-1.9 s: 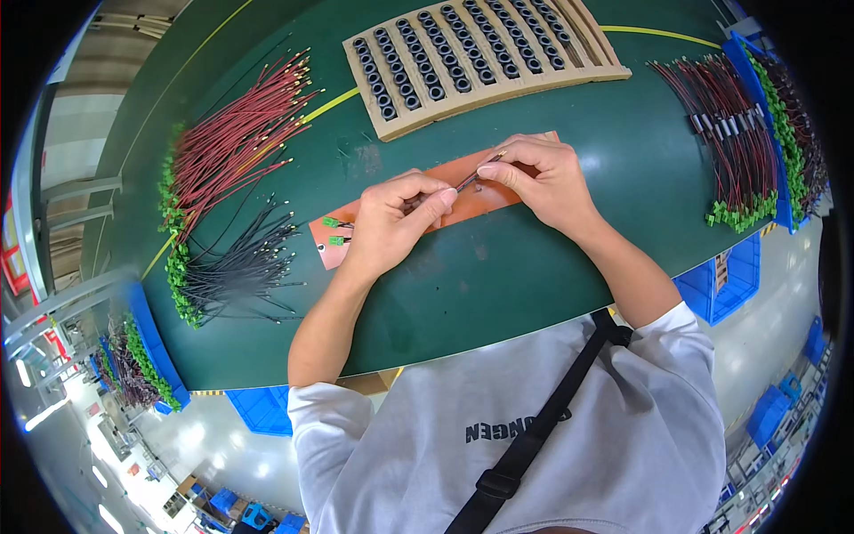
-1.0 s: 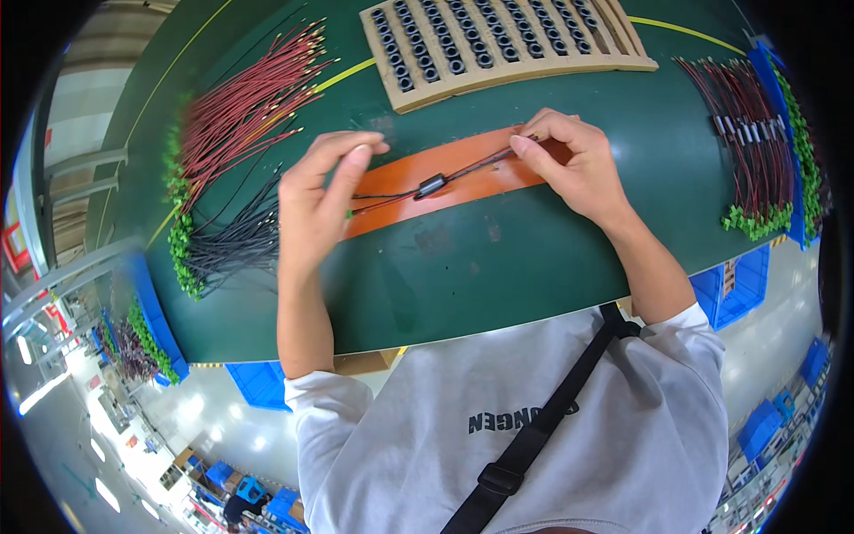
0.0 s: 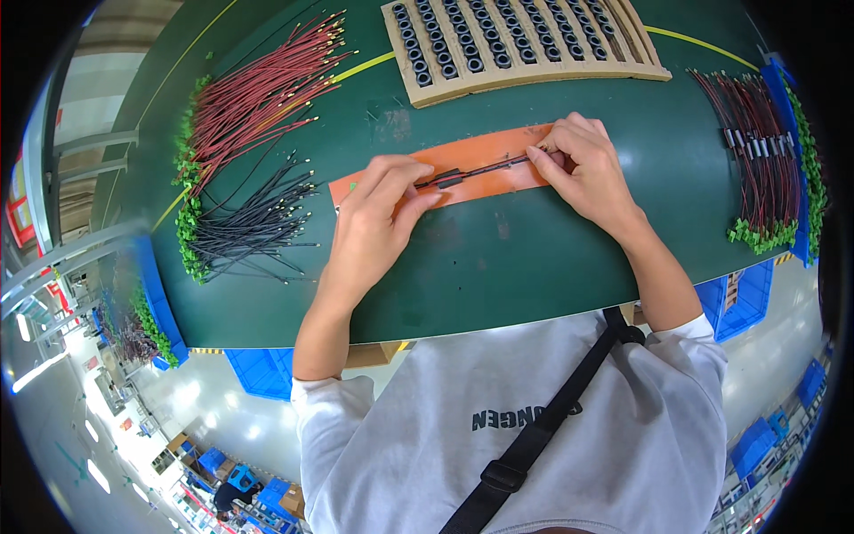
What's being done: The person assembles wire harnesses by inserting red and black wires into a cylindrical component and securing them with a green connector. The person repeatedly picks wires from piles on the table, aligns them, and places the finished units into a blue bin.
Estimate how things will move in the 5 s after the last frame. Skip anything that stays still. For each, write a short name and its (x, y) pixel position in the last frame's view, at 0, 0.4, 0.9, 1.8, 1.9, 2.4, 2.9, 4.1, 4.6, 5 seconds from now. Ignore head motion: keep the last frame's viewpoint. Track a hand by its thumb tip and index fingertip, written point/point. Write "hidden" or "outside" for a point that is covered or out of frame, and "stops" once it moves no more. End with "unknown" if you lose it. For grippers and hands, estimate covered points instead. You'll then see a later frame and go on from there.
red and black wire harness with ferrite core: (447, 179) (448, 180) (454, 184) (451, 190) (453, 191) (450, 182) (470, 168) (516, 148) (530, 148) (490, 169)
left hand: (428, 198)/(426, 172) (431, 190)/(436, 171) (442, 198)/(446, 186) (441, 196)/(445, 192) (441, 191)/(445, 191) (444, 195)/(440, 178) (464, 177)/(464, 169) (544, 150)/(543, 147) (554, 152)/(549, 158) (556, 147)/(546, 158)
right hand: (536, 151)/(555, 159) (529, 153)/(544, 160) (528, 154)/(541, 158) (527, 155)/(538, 158) (528, 155)/(539, 158) (529, 156)/(540, 159) (538, 154)/(550, 157) (568, 144)/(583, 156) (563, 139)/(587, 152) (565, 139)/(586, 150)

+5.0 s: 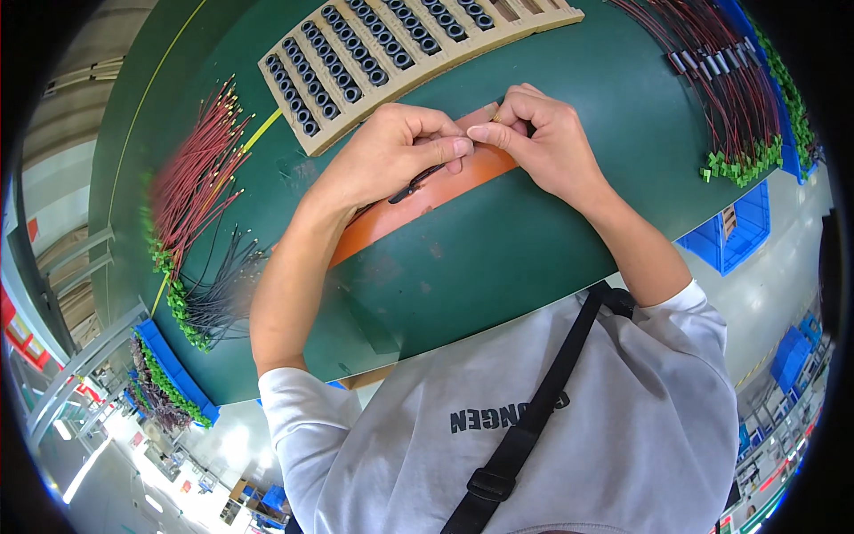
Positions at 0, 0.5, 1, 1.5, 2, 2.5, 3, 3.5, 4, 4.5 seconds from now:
red and black wire harness with ferrite core: (403, 192) (404, 192) (428, 167) (390, 191) (390, 188) (389, 196) (391, 194) (398, 201) (386, 205) (397, 205)
left hand: (465, 145)/(461, 158) (468, 150)/(464, 152) (464, 142)/(466, 140) (398, 198)/(402, 173) (387, 196)/(400, 178) (390, 206)/(397, 174) (389, 201)/(401, 174) (406, 215)/(409, 185) (384, 199)/(407, 182) (398, 210)/(415, 188)
right hand: (473, 132)/(504, 133) (479, 131)/(505, 134) (470, 126)/(493, 128) (465, 124)/(492, 127) (447, 123)/(458, 134) (451, 113)/(446, 141) (458, 118)/(459, 146) (450, 115)/(446, 138) (468, 118)/(446, 138) (469, 111)/(447, 137)

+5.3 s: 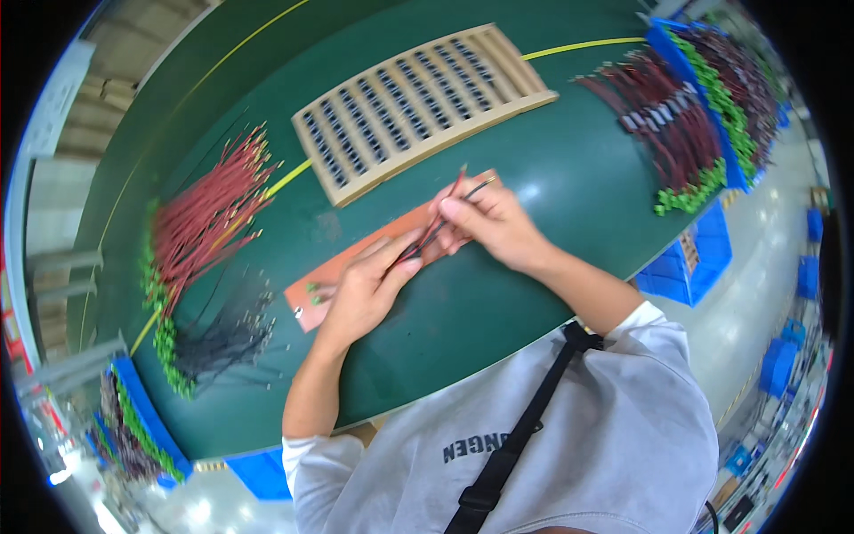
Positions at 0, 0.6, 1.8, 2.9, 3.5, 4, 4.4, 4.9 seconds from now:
red and black wire harness with ferrite core: (412, 250) (408, 287) (638, 121) hidden hidden hidden hidden hidden
black cylindrical ferrite core: hidden hidden hidden (502, 73) (505, 69) (502, 65) (449, 104) (454, 121)
pair of wires with green connectors: hidden hidden hidden (210, 255) (175, 268) (98, 334) (343, 244) (350, 243)
left hand: (415, 264)/(417, 235) (409, 295)/(402, 267) (463, 293)/(467, 285) (221, 265)/(219, 254) (181, 267)/(181, 257) (59, 341)/(58, 329) (365, 229)/(368, 212) (392, 222)/(390, 206)
right hand: (445, 198)/(434, 219) (422, 304)/(410, 280) (622, 117)/(630, 103) (497, 66)/(504, 61) (496, 70)/(503, 63) (502, 64)/(505, 59) (468, 99)/(448, 94) (472, 119)/(450, 111)

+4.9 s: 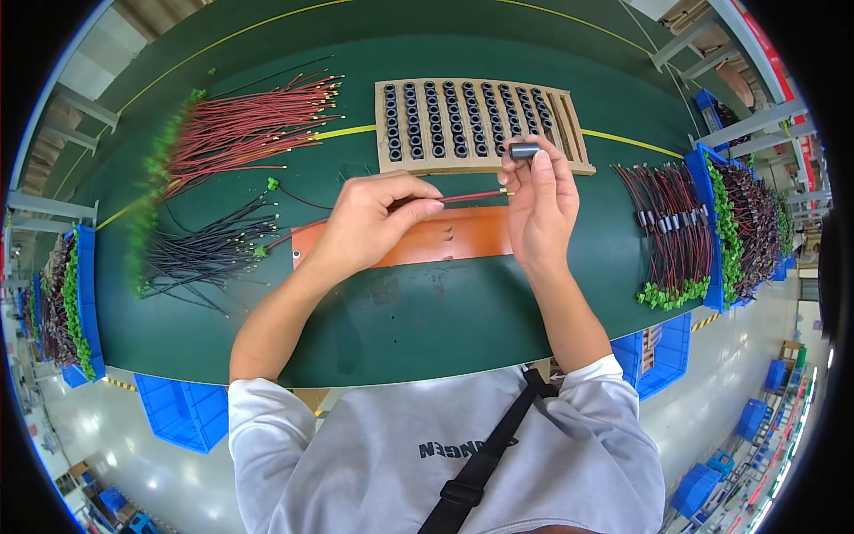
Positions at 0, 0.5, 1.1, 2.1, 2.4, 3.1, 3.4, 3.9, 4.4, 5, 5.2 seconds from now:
black cylindrical ferrite core: (524, 151) (511, 160) (536, 144) (511, 150) (509, 151) (503, 156) (489, 161) (482, 168) (477, 168) (449, 193) (526, 156)
pair of wires with green connectors: (387, 208) (386, 197) (146, 138) (166, 263) (189, 260) (224, 121) (375, 192) (368, 195) (372, 188) (390, 205) (430, 168)
left hand: (434, 207)/(436, 194) (423, 189)/(429, 177) (146, 45)/(146, 37) (179, 290)/(181, 276) (212, 287)/(216, 274) (226, 131)/(232, 139) (415, 189)/(421, 181) (414, 193)/(415, 188) (413, 182)/(413, 183) (425, 199)/(430, 154) (382, 186)/(393, 167)
right hand: (540, 156)/(525, 142) (529, 162)/(516, 147) (556, 148)/(539, 138) (527, 149)/(512, 145) (525, 150)/(510, 145) (520, 154)/(506, 145) (506, 159)/(492, 149) (497, 168)/(488, 154) (495, 169)/(480, 157) (476, 179)/(441, 173) (553, 150)/(522, 139)

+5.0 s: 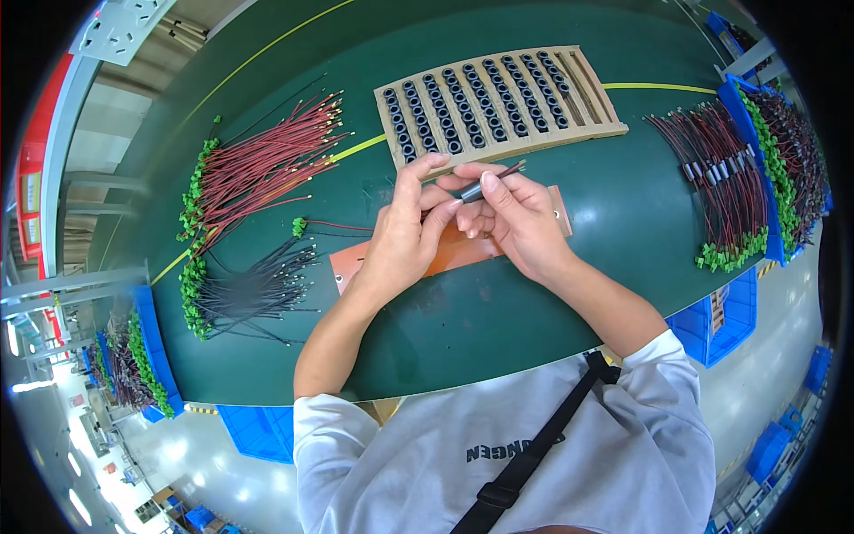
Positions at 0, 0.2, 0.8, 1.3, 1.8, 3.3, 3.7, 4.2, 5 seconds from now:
black cylindrical ferrite core: (471, 192) (543, 134) (447, 228) (400, 236) (398, 240) (399, 243) (409, 255) (398, 266) (408, 253)
pair of wires with green connectors: (414, 218) (446, 170) (475, 215) (443, 218) (450, 211) (448, 216) (436, 207) (336, 222) (343, 199)
left hand: (449, 203)/(441, 157) (401, 200)/(408, 178) (382, 260)/(380, 241) (349, 265)/(346, 248) (355, 261)/(356, 250) (364, 279)/(362, 264) (361, 272)/(358, 258) (342, 248)/(347, 216) (339, 269)/(333, 259)
right hand: (494, 172)/(458, 173) (571, 121)/(534, 115) (457, 215)/(429, 220) (406, 222)/(386, 227) (401, 222)/(387, 232) (403, 231)/(391, 230) (398, 245)/(389, 237) (395, 262)/(401, 264) (399, 239)/(401, 236)

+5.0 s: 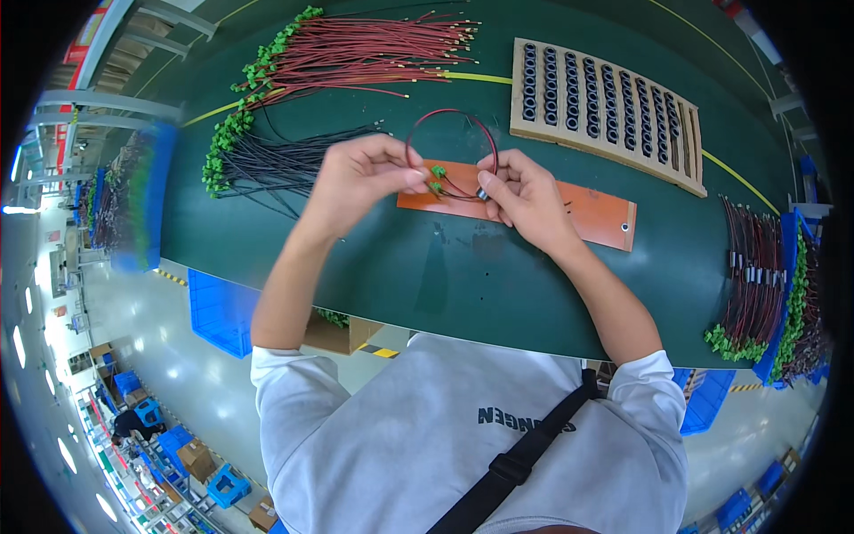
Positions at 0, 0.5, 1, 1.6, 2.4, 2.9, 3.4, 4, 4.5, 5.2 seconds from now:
black cylindrical ferrite core: (483, 192) (488, 185) (484, 188) (500, 184) (511, 200) (503, 200) (517, 192) (515, 192) (522, 192) (539, 199)
pair of wires with green connectors: (451, 112) (462, 119) (473, 139) (509, 192) (532, 185) (525, 183) (503, 189) (502, 191) (512, 190) (526, 204)
left hand: (416, 173)/(414, 162) (448, 183)/(442, 175) (458, 199)/(460, 196) (493, 191)/(505, 157) (485, 208)/(487, 188) (467, 200)/(474, 191) (418, 191)/(422, 178) (432, 197)/(433, 169) (524, 136)/(533, 143) (553, 203)/(555, 202)
right hand: (483, 175)/(482, 175) (488, 162)/(488, 170) (482, 174)/(486, 166) (543, 194)/(550, 189) (564, 195)/(564, 192) (561, 197)/(564, 195) (572, 192)/(574, 191) (574, 192)/(574, 190) (586, 193)/(585, 189) (578, 202)/(577, 193)

